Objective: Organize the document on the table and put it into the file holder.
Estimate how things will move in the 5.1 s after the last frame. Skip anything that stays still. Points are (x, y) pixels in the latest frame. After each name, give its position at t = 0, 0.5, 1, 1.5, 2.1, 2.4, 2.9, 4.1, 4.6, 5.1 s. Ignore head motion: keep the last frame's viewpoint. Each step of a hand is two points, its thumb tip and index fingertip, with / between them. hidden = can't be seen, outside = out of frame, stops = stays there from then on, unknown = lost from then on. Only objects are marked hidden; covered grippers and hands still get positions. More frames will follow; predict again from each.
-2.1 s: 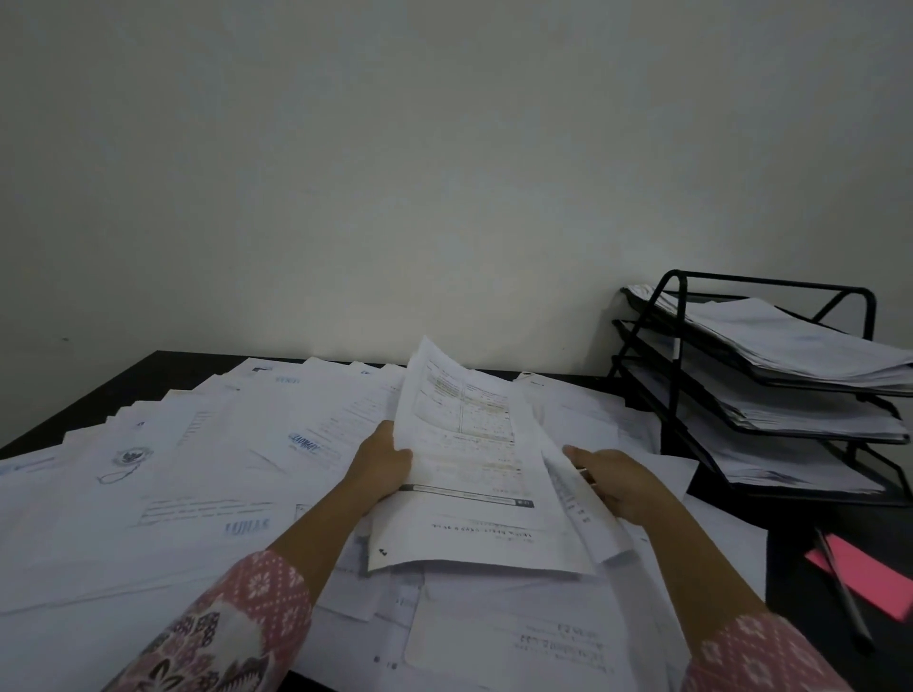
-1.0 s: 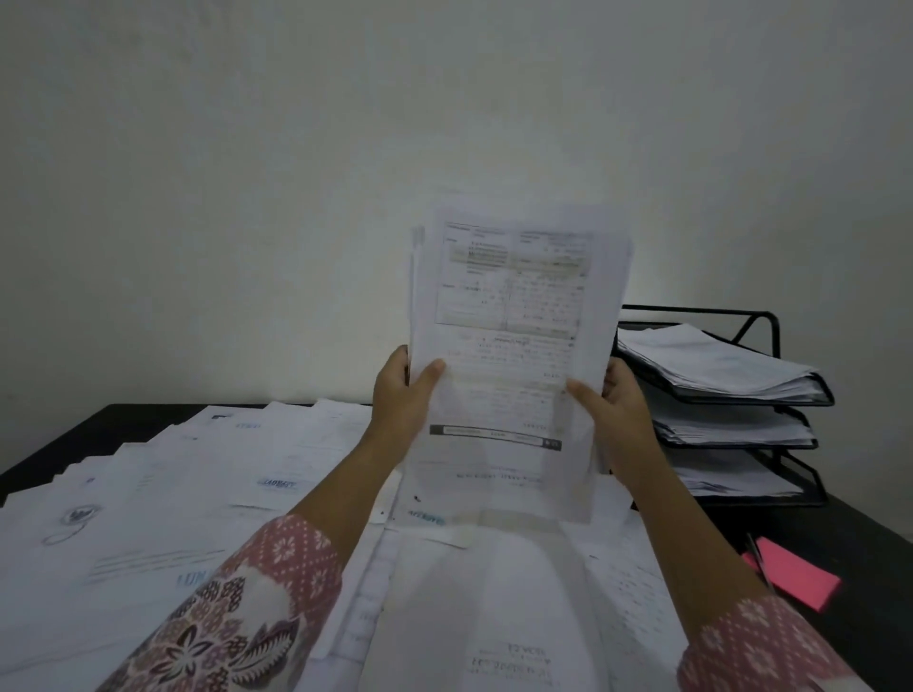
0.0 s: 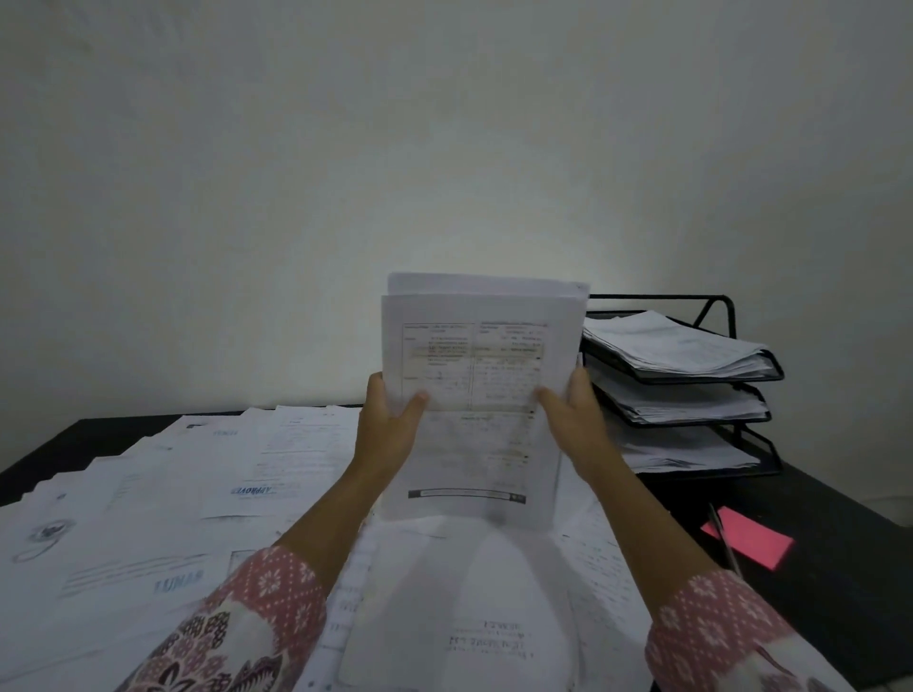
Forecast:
stack of printed forms with a dark header bar: (479, 399) (528, 389) (652, 398) (680, 351) (662, 344) (654, 343) (578, 323) stops
left hand: (422, 386)/(404, 375) (472, 379)/(458, 367) (583, 410)/(584, 390) (638, 373)/(645, 365) (650, 365)/(645, 367) (639, 373)/(619, 355) (538, 416)/(530, 401) (184, 500)/(119, 499) (149, 507)/(150, 486) (170, 488)/(182, 469)
right hand: (540, 385)/(547, 369) (606, 377)/(606, 362) (730, 401)/(724, 403) (784, 357)/(765, 369) (739, 351)/(734, 349) (728, 326)/(736, 346) (602, 366)/(608, 354) (329, 502)/(373, 483) (319, 475)/(371, 461) (348, 462)/(349, 461)

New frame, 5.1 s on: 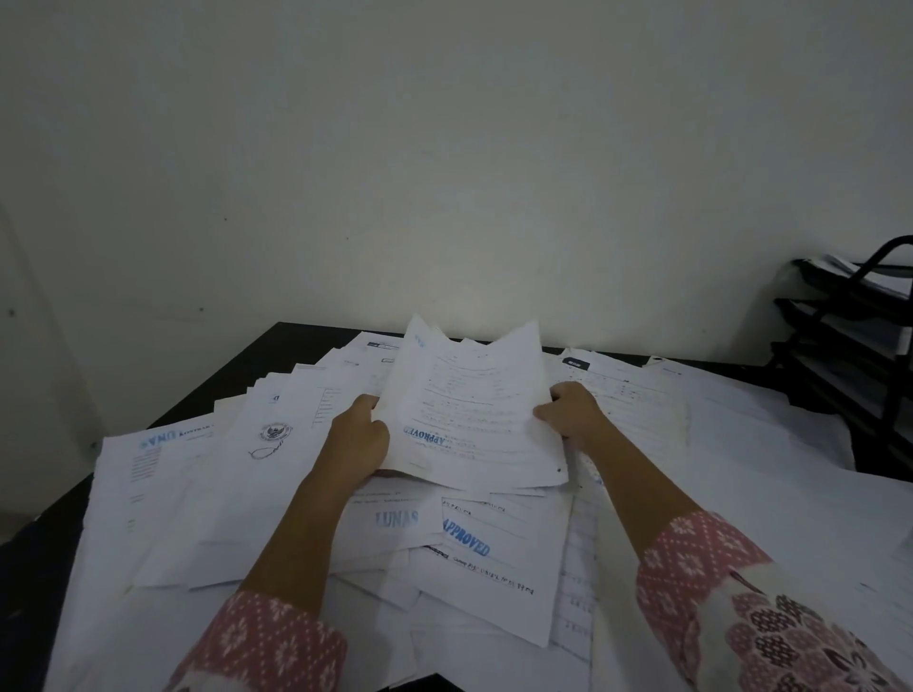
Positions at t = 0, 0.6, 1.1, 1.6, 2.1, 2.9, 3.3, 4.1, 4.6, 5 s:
stack of papers with a blue APPROVED stamp: (471, 407) (480, 393) (528, 414) (538, 414) (515, 426) (478, 457) (477, 459) (583, 303) (601, 295) (604, 347)
left hand: (375, 415)/(381, 394) (419, 406)/(404, 389) (332, 416)/(299, 409) (317, 445)/(237, 411) (364, 443)/(312, 407) (431, 439)/(411, 406) (445, 429)/(425, 404) (516, 272)/(497, 246) (535, 253)/(510, 235) (526, 235)/(506, 228)
right hand: (540, 415)/(544, 416) (542, 393)/(564, 402) (591, 429)/(602, 417) (598, 429)/(603, 423) (583, 432)/(588, 426) (518, 453)/(570, 409) (522, 454)/(565, 417) (685, 259)/(701, 251) (719, 243)/(740, 229) (735, 259)/(751, 244)

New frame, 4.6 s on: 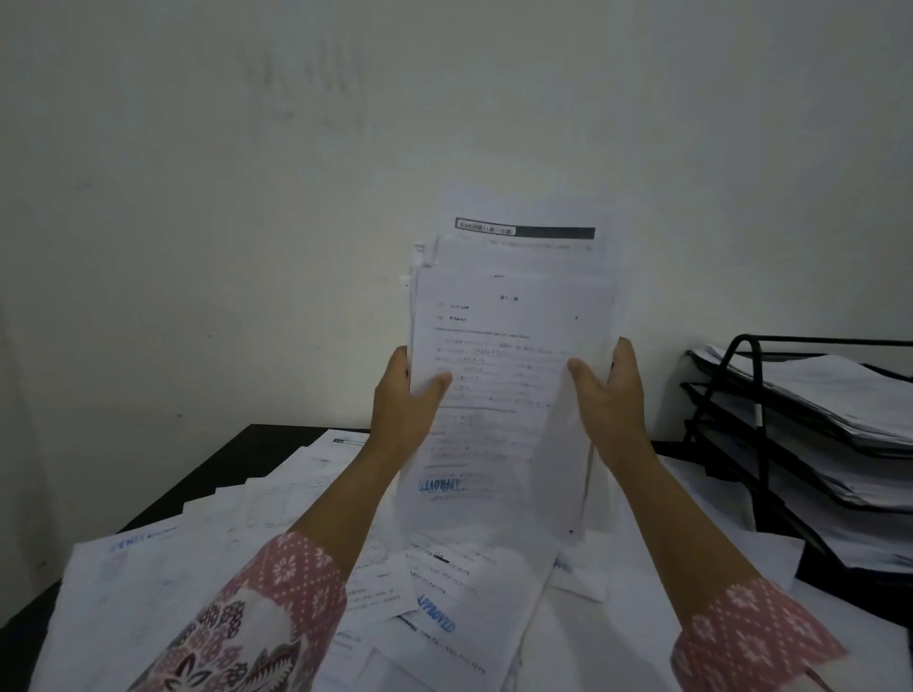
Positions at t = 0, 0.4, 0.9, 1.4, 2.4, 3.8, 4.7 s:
stack of papers with a blue APPROVED stamp: (506, 392) (512, 434) (515, 431) (517, 442) (676, 546) (911, 498) (856, 471)
left hand: (447, 365)/(429, 353) (438, 353)/(425, 348) (450, 363)/(443, 355) (461, 378)/(451, 369) (631, 502)/(630, 479) (854, 527)/(830, 497) (766, 589)/(754, 562)
right hand: (575, 353)/(588, 343) (589, 364)/(596, 353) (601, 363)/(604, 351) (604, 380)/(601, 370) (786, 498)/(786, 505) outside outside

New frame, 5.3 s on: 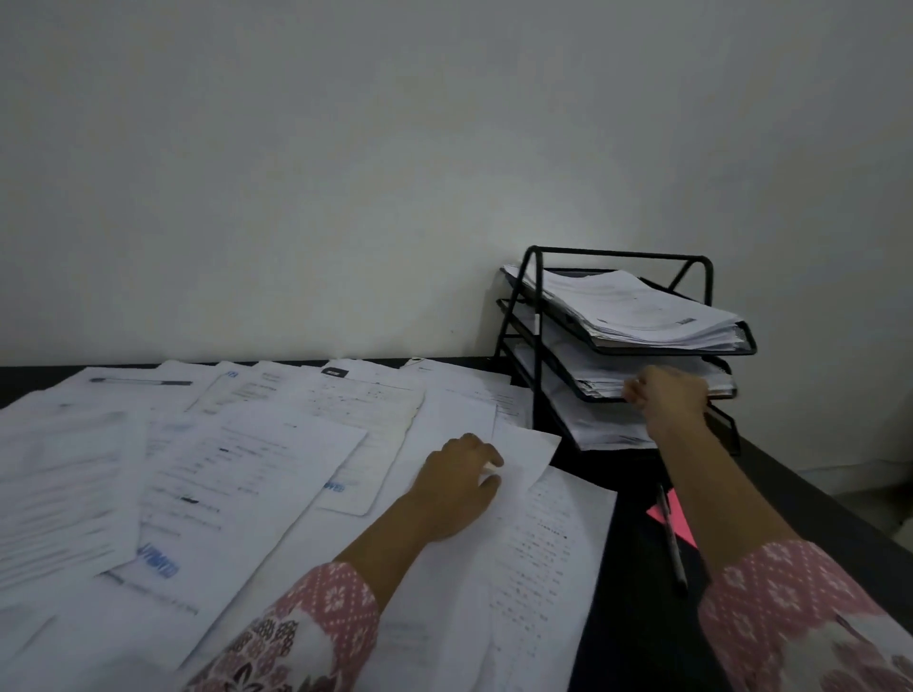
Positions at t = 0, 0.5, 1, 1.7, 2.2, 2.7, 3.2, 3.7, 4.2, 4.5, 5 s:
stack of worksheets with printed tables: (64, 499) (64, 499) (64, 499) (64, 499) (64, 499) outside outside (27, 527) (142, 486) (76, 489) (22, 509)
left hand: (497, 468)/(500, 454) (217, 458)/(218, 441) (128, 483)/(88, 479) (130, 482)/(107, 480) (48, 473)/(23, 466) outside outside (104, 460)/(91, 425) (13, 481)/outside outside (106, 486)/(66, 454)
right hand: (643, 379)/(655, 366) (362, 445)/(368, 450) (272, 475)/(333, 436) (290, 446)/(330, 424) (265, 448)/(286, 427) (219, 449)/(228, 438) (267, 436)/(269, 422) (248, 463)/(266, 444) (316, 431)/(326, 414) (314, 441)/(315, 427) (264, 429)/(267, 423)

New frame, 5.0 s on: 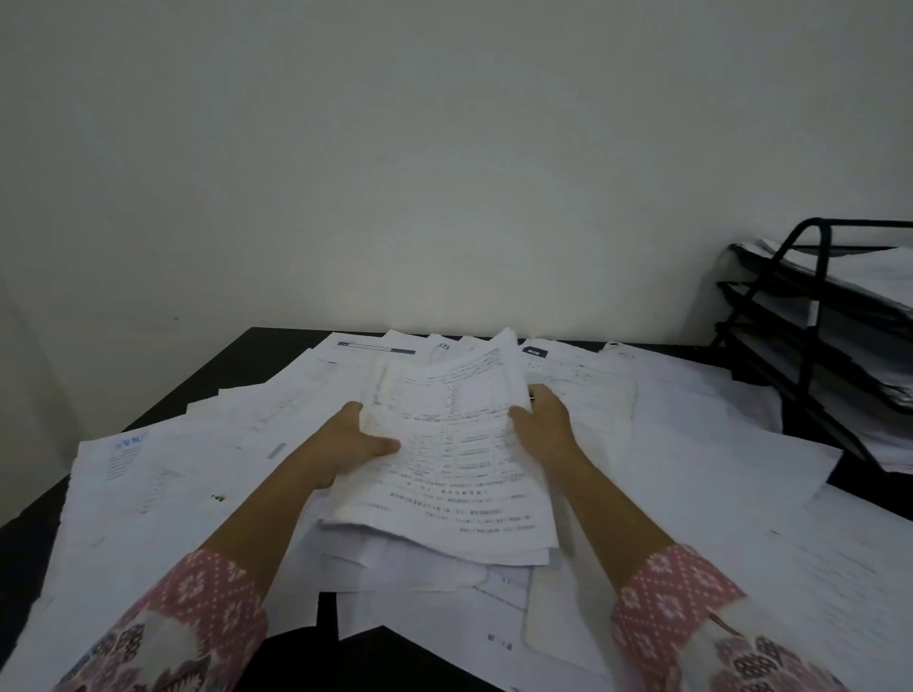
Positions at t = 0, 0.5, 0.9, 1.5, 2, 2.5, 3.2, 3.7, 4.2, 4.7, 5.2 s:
stack of worksheets with printed tables: (449, 454) (435, 419) (442, 425) (398, 377) (493, 377) (534, 308) (567, 341) (679, 343) outside outside outside
left hand: (400, 435)/(363, 404) (386, 422)/(357, 390) (386, 418)/(357, 390) (343, 396)/(321, 373) (415, 374)/(405, 359) (458, 316)/(437, 297) (511, 315)/(490, 306) (634, 304)/(612, 281) (869, 384)/(884, 366) (879, 358)/(882, 348) outside
right hand: (517, 402)/(514, 397) (570, 444)/(627, 431) (624, 425)/(617, 425) (688, 425)/(685, 406) (613, 397)/(598, 371) (634, 337)/(636, 336) (668, 327)/(672, 324) (805, 315)/(793, 306) outside outside outside

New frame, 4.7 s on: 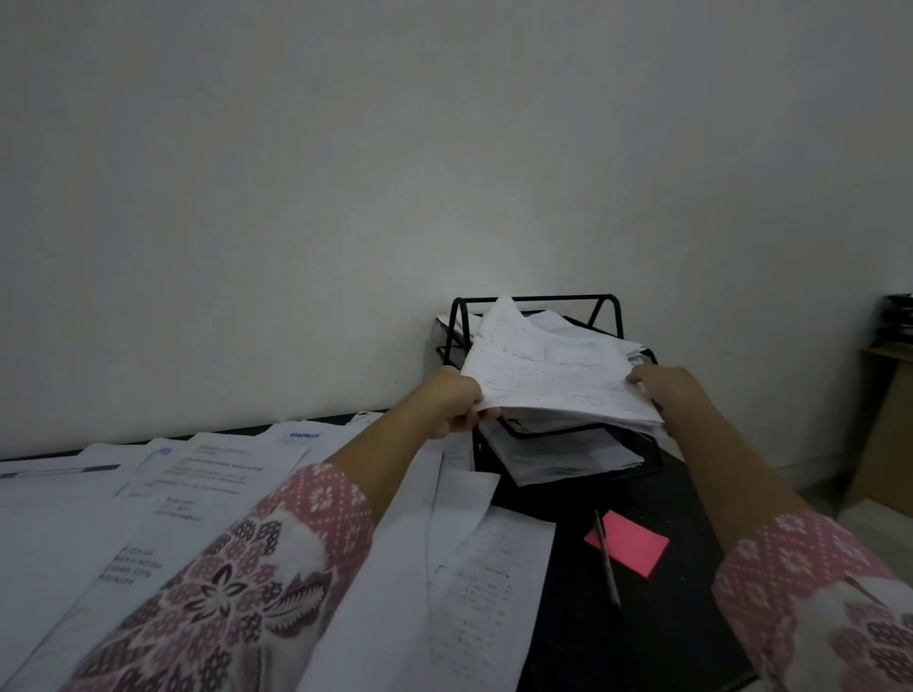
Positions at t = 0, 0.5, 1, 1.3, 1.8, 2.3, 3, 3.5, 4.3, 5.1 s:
stack of worksheets with printed tables: (556, 371) (558, 349) (563, 350) (556, 346) (550, 343) stops
off-white sheet with a blue LUNAS stamp: (354, 622) (354, 622) (354, 622) (354, 622) (354, 622) (354, 622) (354, 622) (354, 622) (302, 581) (300, 546)
left hand: (471, 403)/(479, 394) (492, 381)/(508, 367) (517, 363)/(510, 364) (504, 361)/(502, 381) (513, 366)/(507, 379) (344, 447)/(350, 436) (152, 570)/(157, 540) (150, 581)/(165, 557) (180, 533)/(182, 526) (173, 527)/(186, 521)
right hand: (628, 379)/(638, 383) (635, 369)/(629, 366) (616, 370)/(626, 366) (604, 353)/(613, 352) (592, 356)/(597, 349) (417, 405)/(421, 393) (284, 524)/(291, 487) (287, 515)/(275, 507) (363, 483)/(413, 465) (380, 527)/(434, 497)

